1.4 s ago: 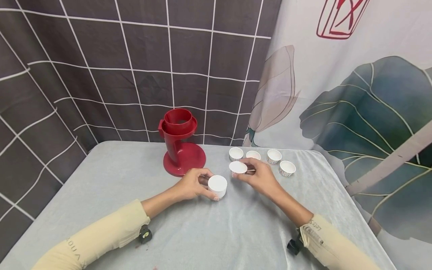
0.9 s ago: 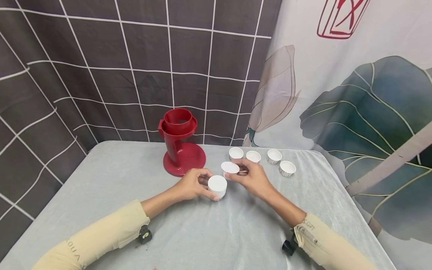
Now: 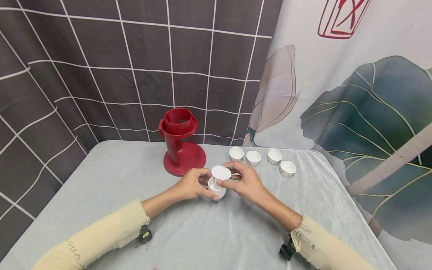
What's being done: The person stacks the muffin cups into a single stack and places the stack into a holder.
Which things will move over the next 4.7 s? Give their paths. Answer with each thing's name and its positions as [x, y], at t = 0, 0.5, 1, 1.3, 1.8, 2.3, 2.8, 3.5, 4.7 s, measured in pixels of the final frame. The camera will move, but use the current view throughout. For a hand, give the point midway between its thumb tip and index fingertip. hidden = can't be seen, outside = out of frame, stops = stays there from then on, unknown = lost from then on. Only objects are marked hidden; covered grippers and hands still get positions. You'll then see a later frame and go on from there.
white paper muffin cup: [221, 175] [218, 181] [218, 183] stops
right hand: [222, 175] [220, 182] [220, 182] [220, 184] [220, 185] [220, 186] [220, 187] [220, 184] [240, 176]

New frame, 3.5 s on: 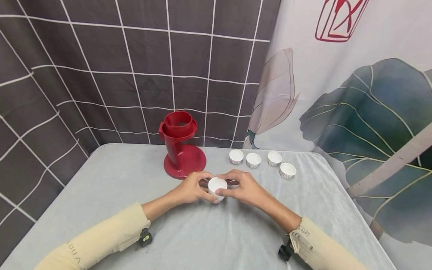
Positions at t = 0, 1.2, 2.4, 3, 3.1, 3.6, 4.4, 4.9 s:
right hand: [220, 186] [239, 178] [265, 170] [281, 161] [283, 160] [288, 160] [289, 169] [290, 172]

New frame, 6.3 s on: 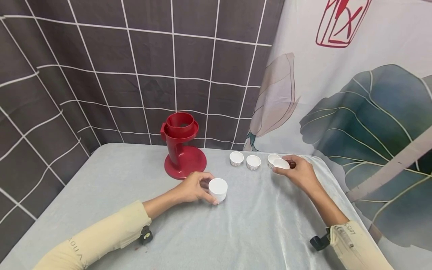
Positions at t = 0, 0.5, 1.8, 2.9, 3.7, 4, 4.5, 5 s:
white paper muffin cup: [281, 166] [273, 164] [255, 167] [243, 169] [230, 174] [225, 176] [220, 180] [218, 185]
right hand: [281, 165] [273, 163] [256, 165] [244, 168] [230, 174] [224, 177] [220, 180] [219, 183]

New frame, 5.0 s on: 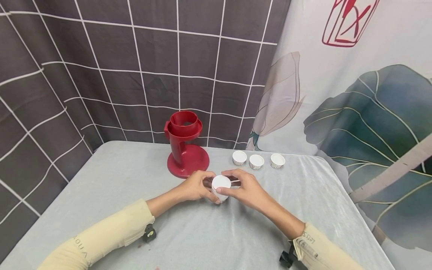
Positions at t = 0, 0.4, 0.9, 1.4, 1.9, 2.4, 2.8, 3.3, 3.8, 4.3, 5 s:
left hand: [223, 194] [223, 194] [223, 194] [224, 195] [224, 194] [223, 195] [225, 192] [228, 185] [228, 188] stops
right hand: [222, 182] [223, 184] [224, 187] [224, 189] [223, 187] [226, 182] [235, 172] [244, 166] [254, 159] [261, 156] [258, 157]

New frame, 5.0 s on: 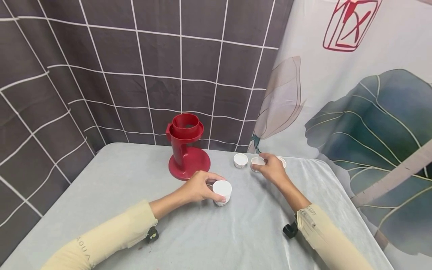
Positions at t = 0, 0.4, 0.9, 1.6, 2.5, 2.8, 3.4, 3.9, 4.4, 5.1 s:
white paper muffin cup: [257, 164] [256, 164] [256, 164] [256, 163] [253, 165] [250, 167] [245, 166] [242, 165] [236, 167] [229, 169]
right hand: [259, 160] [260, 163] [259, 164] [258, 161] [254, 162] [252, 165] [247, 164] [244, 164] [238, 165] [231, 168]

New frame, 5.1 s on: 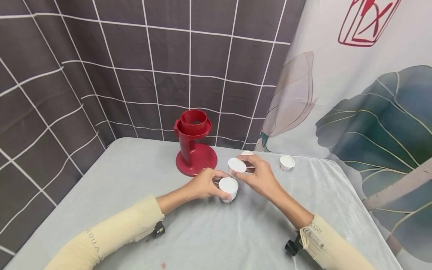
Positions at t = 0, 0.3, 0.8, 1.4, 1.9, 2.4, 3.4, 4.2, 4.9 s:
white paper muffin cup: [236, 167] [235, 171] [232, 176] [231, 182] [229, 183] stops
right hand: [239, 166] [236, 171] [233, 177] [231, 184] [231, 183] [231, 187] [231, 189] [230, 187] [236, 180]

